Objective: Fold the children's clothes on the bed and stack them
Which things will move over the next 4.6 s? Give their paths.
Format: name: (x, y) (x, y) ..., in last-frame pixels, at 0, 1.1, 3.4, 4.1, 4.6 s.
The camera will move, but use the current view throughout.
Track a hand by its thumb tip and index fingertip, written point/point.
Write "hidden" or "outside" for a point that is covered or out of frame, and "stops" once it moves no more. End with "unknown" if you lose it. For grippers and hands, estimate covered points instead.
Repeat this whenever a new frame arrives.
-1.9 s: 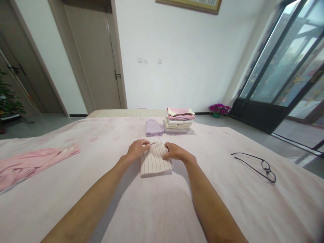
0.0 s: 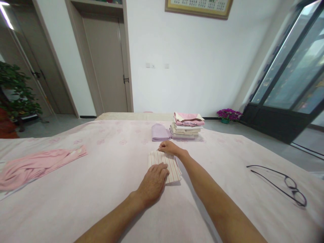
cream striped folded garment: (164, 164) (165, 166) hidden (158, 131) (160, 130)
left hand: (165, 177)/(170, 175) (164, 175)/(169, 166) (144, 158)/(144, 151) stops
right hand: (159, 150)/(160, 152) (170, 150)/(173, 153) unknown

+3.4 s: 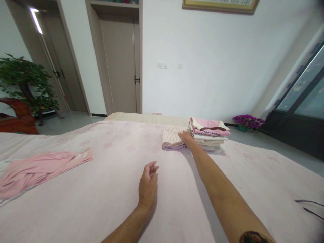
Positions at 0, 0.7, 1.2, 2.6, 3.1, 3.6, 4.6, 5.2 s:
pink children's pants: (40, 169) (40, 169) (40, 169) hidden (93, 168) (141, 193) (175, 194) (171, 199)

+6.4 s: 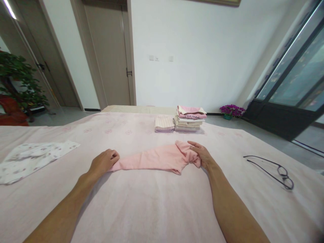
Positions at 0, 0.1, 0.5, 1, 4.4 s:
left hand: (117, 157)/(117, 159) (116, 159)/(116, 161) (114, 154)/(113, 156) (105, 142)/(104, 144) (116, 175)/(112, 175)
right hand: (190, 147)/(189, 143) (193, 146)/(194, 140) (203, 145)/(201, 138) (203, 146)/(203, 139) (203, 164)/(197, 162)

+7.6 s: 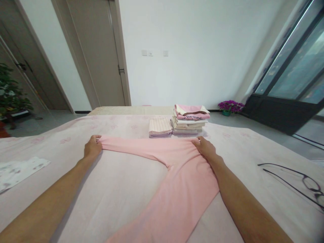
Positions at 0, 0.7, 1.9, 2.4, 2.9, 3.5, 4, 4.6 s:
pink children's pants: (178, 169) hidden (175, 182) (173, 177) (172, 182) stops
left hand: (100, 143)/(99, 137) (123, 196)/(124, 196) (132, 241)/(137, 217) unknown

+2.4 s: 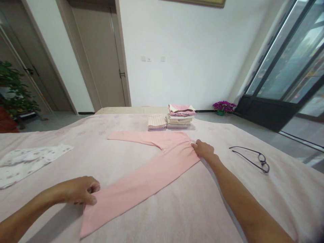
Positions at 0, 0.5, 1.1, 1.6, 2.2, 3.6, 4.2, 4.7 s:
right hand: (193, 144)/(198, 145) (166, 158)/(165, 152) (188, 152)/(189, 146) (187, 153)/(188, 145) (188, 153)/(187, 146) (164, 145)/(164, 149) stops

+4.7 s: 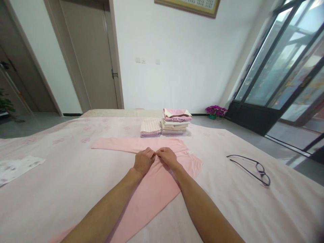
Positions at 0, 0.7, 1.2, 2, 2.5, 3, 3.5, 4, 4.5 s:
left hand: (154, 155)/(154, 156) (153, 159)/(152, 160) (134, 151)/(134, 151) (148, 156)/(147, 158) (146, 157)/(145, 158) (144, 156)/(144, 155) (138, 149)/(137, 151) (121, 147)/(120, 142) (101, 143)/(99, 146)
right hand: (158, 154)/(158, 158) (158, 156)/(156, 157) (157, 160)/(155, 160) (155, 158)/(155, 156) (156, 155)/(156, 161) (161, 152)/(160, 150) (167, 149)/(167, 144) (167, 150)/(169, 145) (174, 141)/(175, 143)

